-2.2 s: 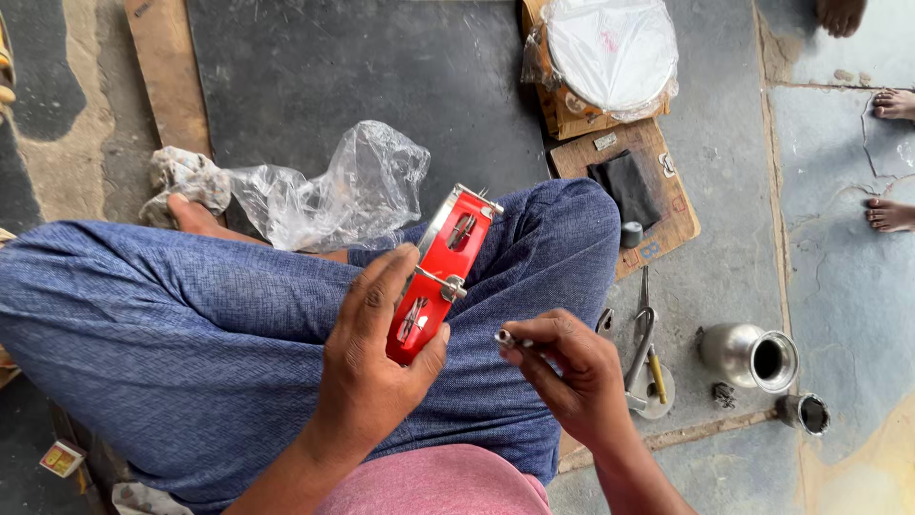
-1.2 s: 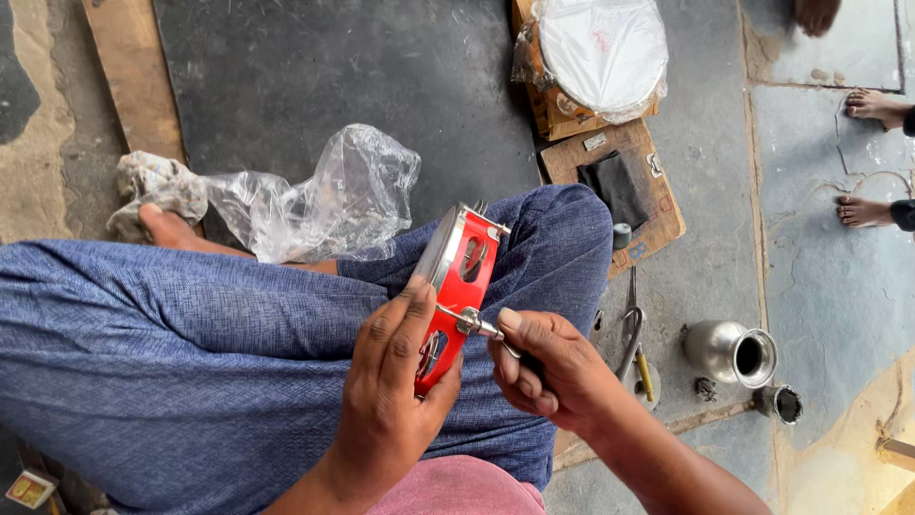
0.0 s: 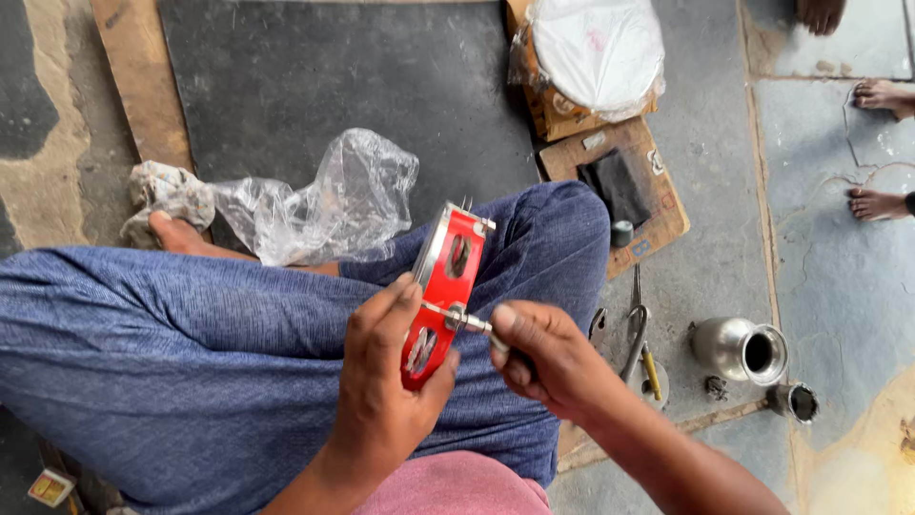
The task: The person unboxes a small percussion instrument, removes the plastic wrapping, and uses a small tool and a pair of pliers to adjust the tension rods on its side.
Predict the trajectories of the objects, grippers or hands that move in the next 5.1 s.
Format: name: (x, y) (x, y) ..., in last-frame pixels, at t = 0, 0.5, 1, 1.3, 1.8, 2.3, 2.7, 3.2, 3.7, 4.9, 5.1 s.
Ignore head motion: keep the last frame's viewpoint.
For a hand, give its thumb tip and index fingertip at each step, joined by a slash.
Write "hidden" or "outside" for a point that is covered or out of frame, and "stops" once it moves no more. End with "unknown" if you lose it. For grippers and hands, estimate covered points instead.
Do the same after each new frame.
small metal tuning key: (488, 332) (471, 398) (494, 314) (490, 306) (484, 294) (493, 298) (492, 295) (497, 304) (476, 362) (484, 283) (479, 277)
left hand: (459, 353)/(415, 283) (433, 309)/(427, 214) (455, 336)/(415, 255) (456, 326)/(414, 251) (449, 310)/(412, 246) (454, 311)/(421, 250) (454, 313)/(420, 251) (450, 312)/(421, 248) (451, 371)/(403, 319) (452, 320)/(404, 243) (448, 316)/(397, 237)
right hand: (505, 311)/(507, 354) (479, 409)/(490, 413) (495, 319)/(501, 303) (490, 310)/(495, 289) (484, 305)/(495, 286) (505, 289)/(496, 319) (486, 308)/(501, 280) (484, 329)/(509, 274) (489, 376)/(500, 379) (490, 294)/(490, 266) (482, 290)/(486, 259)

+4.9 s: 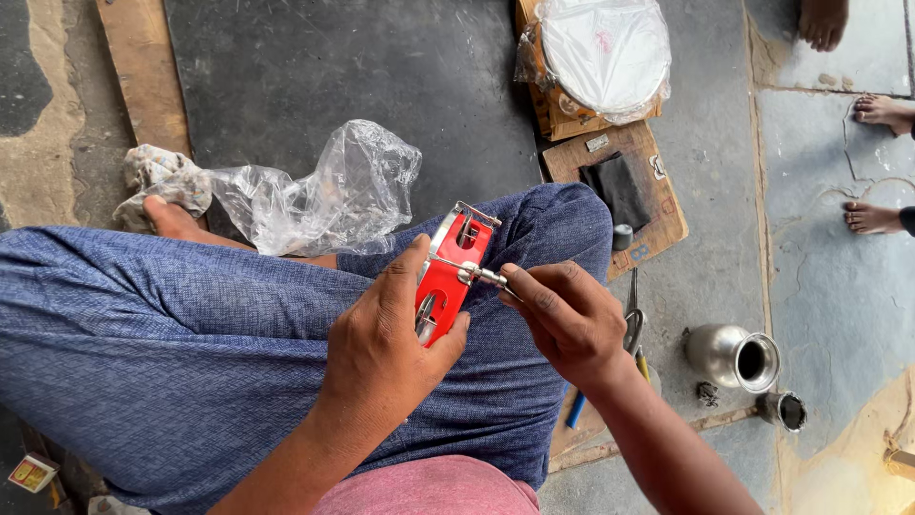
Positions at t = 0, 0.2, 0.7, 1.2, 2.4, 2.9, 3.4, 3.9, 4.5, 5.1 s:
red tambourine: (445, 283) (440, 280) (436, 279) (450, 299) (450, 292) (493, 317) (488, 316) (489, 317) (490, 317) (468, 314)
small metal tuning key: (500, 282) (495, 276) (492, 267) (501, 308) (504, 428) stops
blue-handled pliers: (579, 401) (579, 401) (579, 401) (579, 401) (579, 401) (590, 372) (644, 425) (687, 417) (653, 421) (635, 349)
left hand: (462, 318)/(419, 238) (458, 314)/(412, 232) (451, 309)/(410, 226) (462, 340)/(418, 264) (439, 339)/(412, 262) (492, 370)/(472, 293) (480, 366)/(467, 294) (474, 362)/(462, 289) (477, 362)/(463, 287) (470, 358)/(428, 276)
right hand: (502, 293)/(505, 265) (494, 289)/(501, 258) (490, 276)/(495, 253) (521, 295)/(514, 335) (531, 400)/(530, 399) (576, 361)/(592, 350) (615, 472)/(593, 361) (635, 481)/(611, 363) (630, 481)/(621, 382) (605, 374)/(640, 329)

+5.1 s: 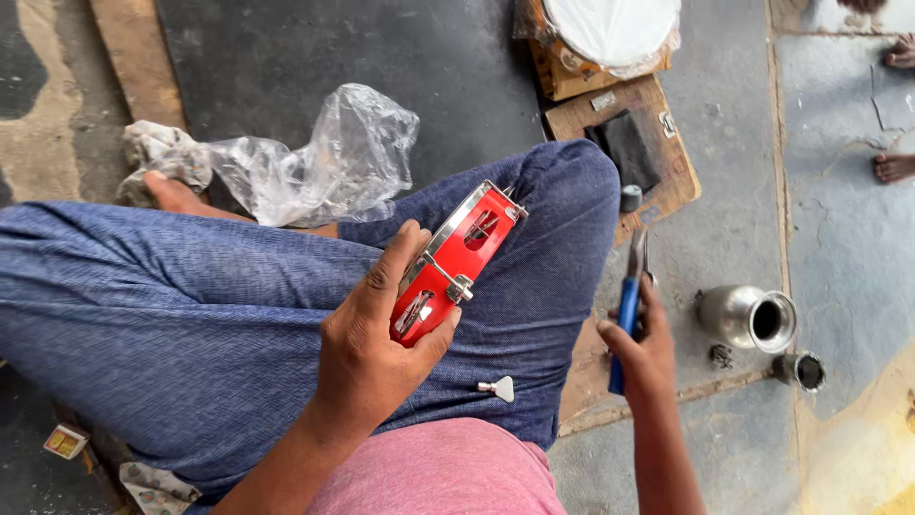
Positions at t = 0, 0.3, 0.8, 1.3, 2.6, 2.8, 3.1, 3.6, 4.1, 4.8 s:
red tambourine: (450, 265) (445, 253) (465, 276) (475, 263) (443, 250) (444, 252) (443, 252) (447, 249) (435, 249) (442, 233)
small metal tuning key: (499, 388) (499, 388) (500, 396) (534, 296) (488, 277) (491, 271) (485, 271) (497, 269) (481, 262) (454, 318)
blue-handled pliers: (629, 300) (593, 340) (574, 371) stops
left hand: (456, 309)/(407, 227) (446, 303)/(406, 227) (478, 364)/(421, 264) (469, 304)/(450, 218) (442, 289)/(406, 213) (448, 297)/(407, 214) (447, 293)/(406, 213) (447, 292)/(409, 213) (433, 288)/(396, 211) (462, 256)/(424, 161)
right hand: (603, 330)/(640, 285) (582, 341)/(613, 307) (498, 406)/(502, 390) (534, 309)/(543, 293) (482, 280)/(498, 251) (507, 272)/(504, 262) (479, 313)/(502, 254) (508, 271)/(502, 262) (487, 262)/(495, 269) (455, 340)/(465, 315)

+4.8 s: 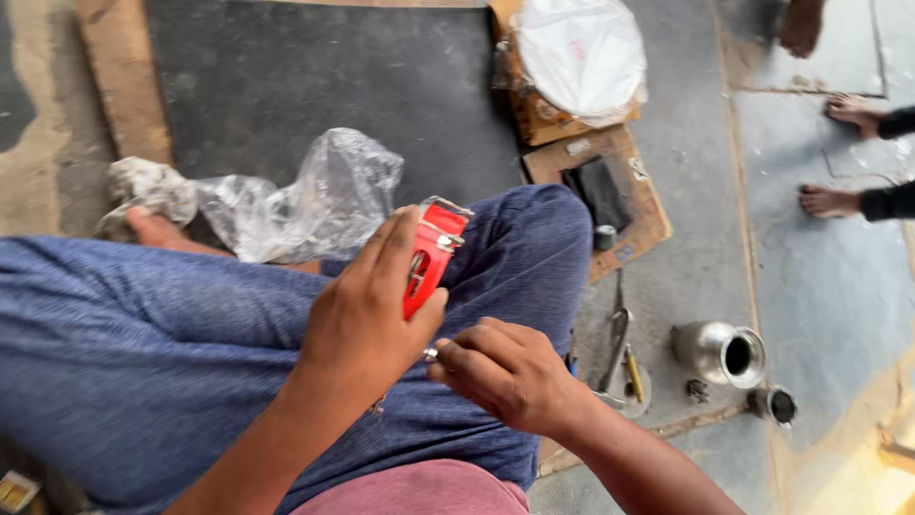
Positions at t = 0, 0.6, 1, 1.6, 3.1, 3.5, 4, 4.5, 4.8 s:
red tambourine: (423, 272) (411, 279) (388, 291) (406, 281) (421, 275) (416, 280) (429, 276) (396, 260) (414, 277)
small metal tuning key: (435, 355) (427, 349) (457, 336) (461, 276) (469, 280) (464, 279) (469, 339) (441, 381) (473, 307)
left hand: (442, 294)/(407, 203) (433, 285)/(400, 203) (401, 257)/(368, 184) (423, 314)/(384, 222) (423, 318)/(392, 231) (423, 319)/(387, 233) (437, 356)/(385, 287) (411, 289)/(368, 196) (434, 321)/(382, 246)
right hand: (434, 378)/(444, 353) (426, 362)/(444, 352) (464, 353)/(485, 348) (466, 285)/(476, 272) (475, 273)/(470, 278) (459, 297)/(475, 262) (491, 338)/(483, 358) (440, 406)/(448, 388) (476, 318)/(479, 304)

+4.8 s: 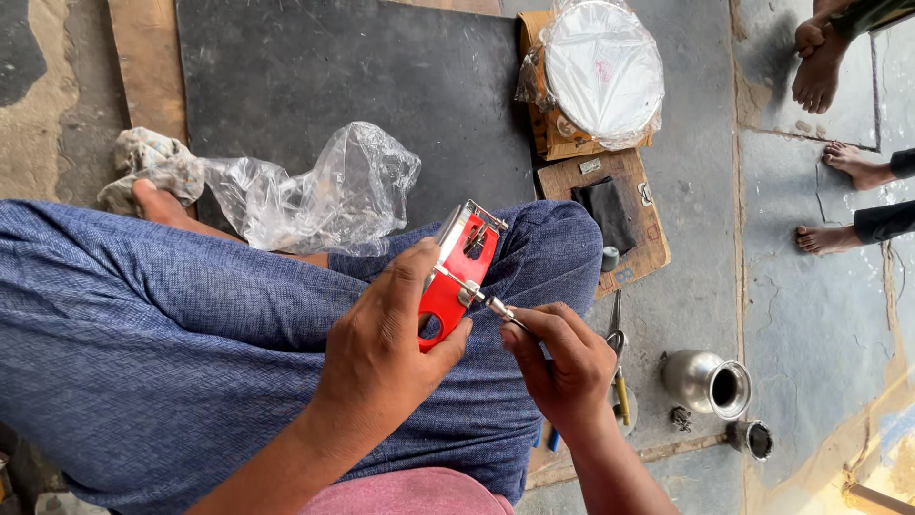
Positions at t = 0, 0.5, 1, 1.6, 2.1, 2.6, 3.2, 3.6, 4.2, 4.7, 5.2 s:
red tambourine: (455, 278) (457, 277) (448, 276) (448, 275) (444, 275) (448, 270) (441, 248) (434, 272) (412, 281) (449, 281) (450, 287)
small metal tuning key: (505, 313) (506, 309) (496, 306) (496, 316) (489, 311) (490, 300) (487, 251) (463, 320) (427, 409) (498, 296) (494, 295)
left hand: (468, 324)/(429, 243) (473, 332)/(434, 247) (461, 325)/(419, 244) (452, 319)/(416, 249) (452, 316)/(414, 244) (451, 317)/(415, 244) (449, 270)/(416, 206) (432, 326)/(395, 261) (431, 272)/(410, 181) (440, 333)/(425, 236) (443, 333)/(428, 243)
right hand: (506, 324)/(512, 311) (505, 314)/(518, 295) (486, 310)/(499, 289) (512, 298)/(508, 335) (479, 320)/(502, 286) (511, 306)/(495, 351) (479, 268)/(501, 259) (469, 339)/(489, 323) (444, 412)/(462, 414) (495, 309)/(509, 296) (504, 294)/(510, 300)

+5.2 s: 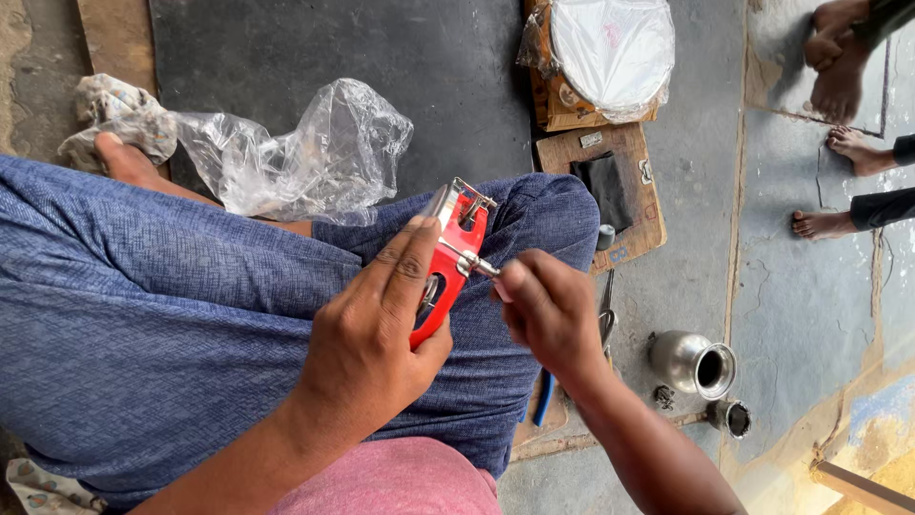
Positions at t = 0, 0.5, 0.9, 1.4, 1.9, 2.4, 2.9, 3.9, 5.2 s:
red tambourine: (448, 263) (459, 269) (446, 245) (422, 240) (446, 254) (414, 254) (453, 253) (446, 252) (447, 258)
small metal tuning key: (492, 273) (509, 293) (502, 253) (477, 217) (489, 274) (520, 255) (517, 273) (496, 257) (492, 268)
left hand: (439, 311)/(426, 215) (451, 323)/(438, 225) (438, 284)/(428, 184) (421, 262)/(408, 166) (424, 304)/(424, 204) (392, 301)/(362, 222) (435, 293)/(437, 196) (439, 291)/(416, 199) (438, 303)/(417, 216)
right hand: (502, 272)/(508, 279) (530, 266)/(522, 304) (484, 275)/(521, 229) (485, 230)/(512, 241) (493, 277)/(508, 261) (519, 275)/(520, 269) (521, 283)/(530, 270) (495, 268)/(505, 251) (514, 264)/(491, 306)

